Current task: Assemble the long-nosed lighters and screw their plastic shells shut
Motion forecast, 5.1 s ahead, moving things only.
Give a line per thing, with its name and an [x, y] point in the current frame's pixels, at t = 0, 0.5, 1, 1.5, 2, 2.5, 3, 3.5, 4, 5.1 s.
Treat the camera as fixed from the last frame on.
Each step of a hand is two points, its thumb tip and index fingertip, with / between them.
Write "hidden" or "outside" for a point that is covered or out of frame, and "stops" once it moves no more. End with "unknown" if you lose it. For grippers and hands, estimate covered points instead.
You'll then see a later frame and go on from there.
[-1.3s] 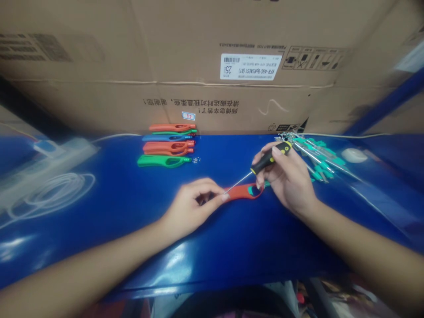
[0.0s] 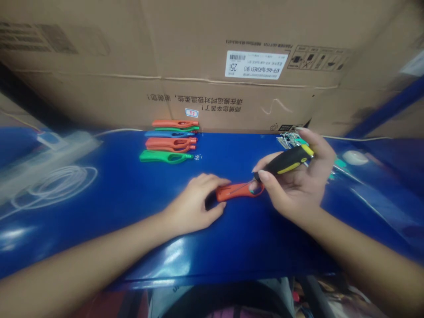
black and yellow screwdriver: [274, 168] [268, 175] [264, 178] [264, 180] [253, 175] [231, 175] [241, 175] [239, 183] [242, 188] [241, 175]
orange long-nosed lighter: [240, 190] [244, 196] [243, 198] [243, 197] [243, 197] [243, 199] [244, 199] [241, 198] [245, 198] [245, 197]
left hand: [224, 204]/[232, 185] [231, 211]/[239, 195] [231, 213]/[240, 197] [231, 213]/[241, 196] [231, 213]/[238, 199] [232, 214]/[236, 202] [231, 213]/[237, 201] [231, 213]/[235, 205] [230, 212]/[236, 204] [231, 212]/[238, 199]
right hand: [261, 176]/[296, 136] [252, 186]/[279, 155] [248, 189]/[273, 157] [248, 191]/[278, 160] [243, 193]/[256, 148] [227, 184]/[221, 156] [235, 180]/[230, 155] [237, 194]/[226, 168] [253, 194]/[231, 175] [248, 175]/[231, 155]

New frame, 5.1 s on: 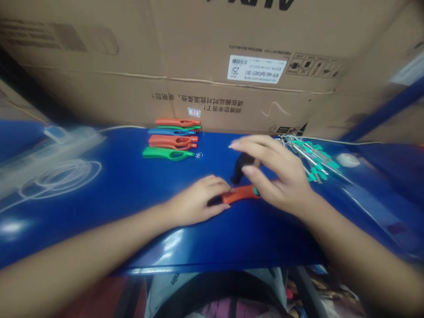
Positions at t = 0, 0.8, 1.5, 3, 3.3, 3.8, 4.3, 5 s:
black and yellow screwdriver: [240, 170] [242, 172] [249, 175] [247, 173] [245, 175] [244, 169] [242, 176] [240, 175]
orange long-nosed lighter: [243, 193] [242, 193] [242, 193] [241, 194] [241, 192] [238, 192] [235, 193] [231, 196]
right hand: [246, 169]/[231, 151] [251, 171]/[229, 148] [247, 175]/[236, 162] [241, 177]/[231, 156] [244, 177]/[232, 169] [238, 171]/[233, 157] [246, 176]/[225, 158] [231, 183]/[226, 168]

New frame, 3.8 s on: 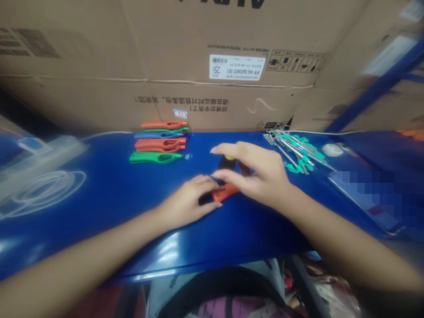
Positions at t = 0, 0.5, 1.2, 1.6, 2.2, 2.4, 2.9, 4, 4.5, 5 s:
black and yellow screwdriver: [225, 168] [233, 175] [228, 173] [227, 173] [223, 171] [224, 169] [249, 147] [344, 177] [346, 178] [328, 168]
orange long-nosed lighter: [229, 190] [226, 191] [222, 195] [223, 194] [230, 190] [230, 191] [234, 188] [222, 143] [216, 133] [217, 133]
orange lighter shell half: [164, 125] [164, 125] [164, 125] [164, 125] [164, 125] [164, 125] [164, 125] [164, 125] [164, 125] [176, 121]
orange lighter shell half: [164, 126] [164, 126] [164, 126] [164, 126] [164, 126] [164, 126] [164, 126] [164, 126] [164, 126] [176, 123]
left hand: [221, 204]/[223, 193] [222, 202]/[225, 193] [220, 202]/[224, 194] [221, 202]/[223, 195] [221, 202]/[226, 193] [222, 203]/[227, 194] [217, 202]/[224, 192] [214, 148]/[213, 140] [200, 129]/[197, 124] [174, 131]/[172, 132]
right hand: [219, 170]/[214, 157] [226, 175]/[205, 159] [213, 183]/[207, 168] [212, 186]/[209, 168] [223, 176]/[208, 158] [220, 178]/[210, 161] [243, 143]/[238, 135] [343, 149]/[333, 158] [343, 150]/[337, 160] [330, 148]/[329, 160]

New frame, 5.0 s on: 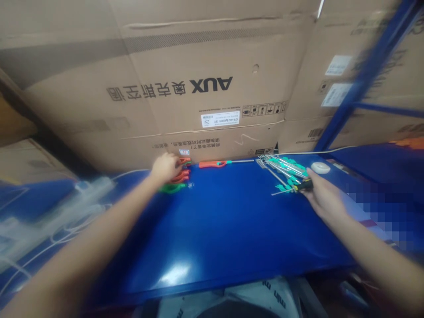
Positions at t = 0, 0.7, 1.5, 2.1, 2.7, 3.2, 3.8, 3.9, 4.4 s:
black and yellow screwdriver: [299, 186] [274, 188] [274, 185] stops
orange lighter shell half: [180, 160] [228, 194] [222, 197] [215, 196] [218, 182] [222, 214] [223, 212] [223, 211] [218, 210]
orange lighter shell half: [180, 162] [227, 197] [221, 201] [214, 199] [215, 197] [214, 196] [209, 195] stops
left hand: [180, 166]/[178, 166] [229, 201]/[225, 202] [209, 203]/[211, 194] [209, 204]/[210, 195] [208, 204]/[207, 185] [209, 203]/[210, 196] [215, 222]/[220, 206] [214, 220]/[219, 206] [206, 218]/[213, 211]
right hand: [303, 169]/[308, 179] [272, 195]/[265, 191] [240, 201]/[236, 194] [228, 204]/[231, 194] [231, 180]/[238, 189] [231, 205]/[244, 207] [277, 164]/[279, 167] [279, 167]/[281, 168] [280, 167]/[281, 167]

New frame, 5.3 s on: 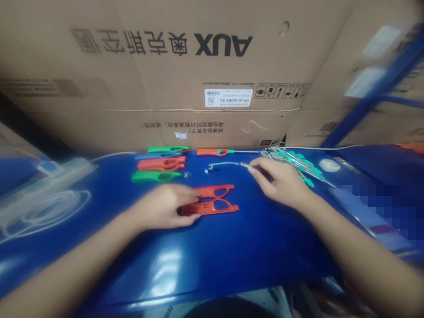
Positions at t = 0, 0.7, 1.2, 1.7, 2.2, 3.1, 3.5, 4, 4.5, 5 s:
metal lighter nozzle with wires: [246, 166] [227, 201] [225, 204] [225, 207] [231, 189] [234, 193] [234, 201] [236, 203] stops
left hand: [196, 214]/[201, 204] [210, 206]/[214, 199] [212, 209]/[216, 204] [215, 211]/[216, 209] [213, 209]/[214, 183] [205, 201]/[211, 193] [207, 203]/[212, 198] [207, 203]/[211, 198] [209, 206]/[213, 203] [209, 205]/[214, 202]
right hand: [252, 171]/[250, 171] [231, 204]/[228, 202] [231, 208]/[226, 205] [233, 208]/[229, 203] [238, 191]/[236, 190] [240, 196]/[238, 196] [240, 202]/[242, 205] [243, 203]/[242, 209] [237, 205]/[247, 204] [236, 205]/[248, 206]

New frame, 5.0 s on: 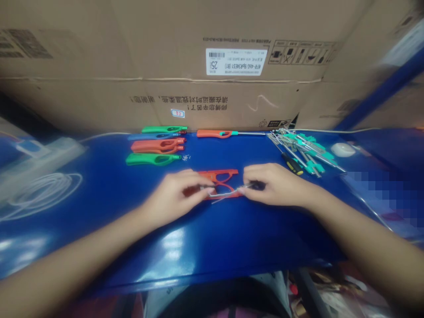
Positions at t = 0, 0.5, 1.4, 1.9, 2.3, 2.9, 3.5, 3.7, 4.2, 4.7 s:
metal lighter nozzle with wires: [240, 191] [237, 187] [229, 200] [230, 200] [241, 185] [240, 178] [243, 185] [240, 190] stops
left hand: [211, 191]/[216, 187] [208, 183]/[216, 172] [221, 203]/[225, 200] [222, 203]/[227, 190] [212, 189]/[218, 185] [206, 178]/[197, 205] [210, 188]/[208, 193] [209, 190]/[211, 190] [207, 193]/[211, 192] [209, 194]/[213, 192]
right hand: [240, 191]/[254, 192] [236, 183]/[243, 192] [227, 198]/[233, 205] [230, 204]/[237, 201] [241, 189]/[247, 187] [241, 184]/[244, 180] [243, 188]/[252, 187] [242, 191]/[250, 192] [242, 193]/[248, 194] [245, 191]/[248, 196]

